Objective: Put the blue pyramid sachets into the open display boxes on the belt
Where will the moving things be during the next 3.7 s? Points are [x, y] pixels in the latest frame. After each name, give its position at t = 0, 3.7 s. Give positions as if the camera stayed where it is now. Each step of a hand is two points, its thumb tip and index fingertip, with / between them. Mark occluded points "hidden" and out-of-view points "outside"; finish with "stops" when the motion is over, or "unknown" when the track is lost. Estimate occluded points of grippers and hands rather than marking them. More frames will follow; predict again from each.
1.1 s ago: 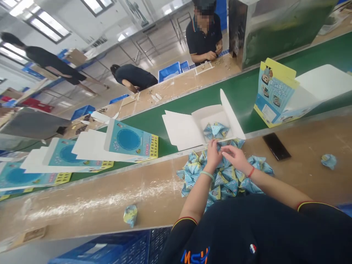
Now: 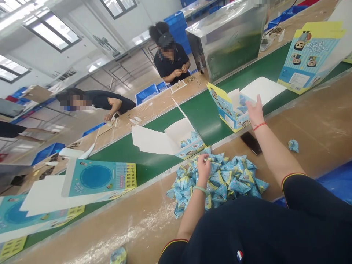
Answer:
left hand: [206, 162]/[209, 156] [268, 235]/[263, 234]

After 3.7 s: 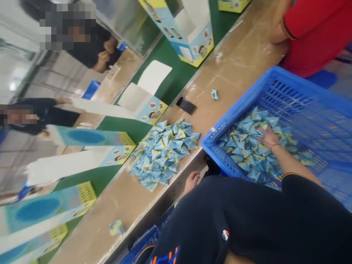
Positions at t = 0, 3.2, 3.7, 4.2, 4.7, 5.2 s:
handful of blue pyramid sachets: [259, 136] [160, 129] [164, 138] [165, 137] [168, 135] [172, 133]
blue pyramid sachet: hidden hidden [152, 146] [101, 169] [137, 161] hidden
left hand: [199, 170]/[199, 171] [116, 170]/[117, 168] [160, 151]/[145, 140] [98, 168]/[98, 163] [146, 157]/[134, 156] [130, 149]/[135, 149]
right hand: [254, 135]/[257, 132] [149, 123]/[152, 121] [159, 135]/[165, 123] [159, 129]/[165, 127] [162, 126]/[167, 121] unknown

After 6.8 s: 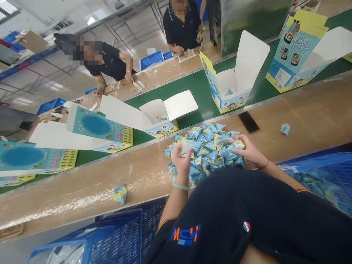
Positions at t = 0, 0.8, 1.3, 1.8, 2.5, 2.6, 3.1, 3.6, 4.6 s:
open blue and yellow display box: [158, 119] [158, 119] [158, 119] [158, 119] [132, 121] [126, 124] [132, 119] [133, 123] [129, 126]
open blue and yellow display box: [228, 88] [228, 88] [221, 87] [216, 96] [196, 96] stops
open blue and yellow display box: [294, 55] [294, 55] [294, 55] [294, 55] [294, 55] [294, 55] [294, 55] [294, 55] [267, 63]
handful of blue pyramid sachets: [234, 147] [223, 143] hidden hidden hidden hidden hidden hidden hidden
handful of blue pyramid sachets: hidden hidden [220, 142] [218, 110] [200, 99] stops
left hand: [188, 147]/[184, 145] [194, 147]/[194, 145] [219, 112]/[220, 103] [220, 128]/[221, 123] [152, 135]/[152, 133] [157, 141]/[160, 139] [153, 134]/[155, 134] [150, 136]/[137, 132] [204, 138]/[205, 134]
right hand: [232, 150]/[233, 141] [220, 155]/[214, 147] [217, 152]/[218, 150] [214, 122]/[216, 117] [230, 133]/[229, 134] [227, 135]/[227, 134] [222, 133]/[222, 128] [220, 138]/[217, 130] [260, 81]/[269, 75]

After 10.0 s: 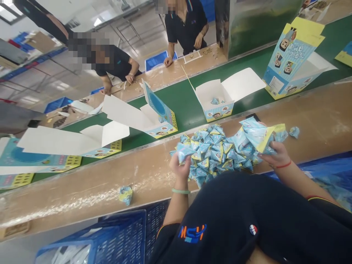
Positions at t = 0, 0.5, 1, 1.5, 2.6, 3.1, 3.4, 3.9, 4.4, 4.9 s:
handful of blue pyramid sachets: [260, 137] [254, 137] [248, 137] [254, 134] [248, 139] [254, 133] [255, 132] [250, 138] [241, 148] [244, 142]
blue pyramid sachet: hidden hidden [222, 144] [178, 144] hidden hidden hidden hidden hidden hidden
blue pyramid sachet: hidden hidden hidden hidden [234, 140] [213, 144] [204, 146] [192, 148] hidden hidden
blue pyramid sachet: hidden hidden hidden hidden hidden hidden hidden hidden [170, 139] [184, 150]
left hand: [192, 155]/[188, 153] [219, 144]/[215, 135] [228, 150]/[224, 140] [182, 157]/[177, 144] [236, 149]/[228, 143] unknown

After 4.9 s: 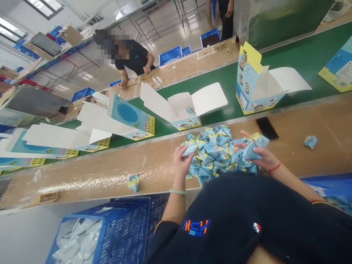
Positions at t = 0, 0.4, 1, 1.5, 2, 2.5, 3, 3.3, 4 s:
open blue and yellow display box: [184, 111] [179, 111] [172, 118] [163, 117] stops
handful of blue pyramid sachets: [251, 147] [251, 146] [242, 145] [243, 147] [242, 150] [240, 146] [249, 144] [245, 148] [246, 140]
blue pyramid sachet: hidden hidden hidden [233, 149] [192, 142] hidden hidden hidden hidden
blue pyramid sachet: hidden hidden hidden hidden hidden [226, 151] [166, 145] [170, 144] [197, 144]
left hand: [193, 153]/[188, 146] [186, 124]/[184, 122] [187, 134]/[188, 132] [232, 155]/[236, 145] [190, 147]/[184, 136] [226, 158]/[221, 143] [174, 145]/[176, 144] [175, 146]/[176, 143] [200, 148]/[199, 142]
right hand: [251, 150]/[239, 133] [249, 145]/[239, 133] [240, 145]/[232, 141] [230, 163]/[224, 164] [240, 146]/[233, 148] [242, 137]/[235, 143] [254, 134]/[243, 139] [245, 143]/[238, 143] [239, 149]/[237, 134]

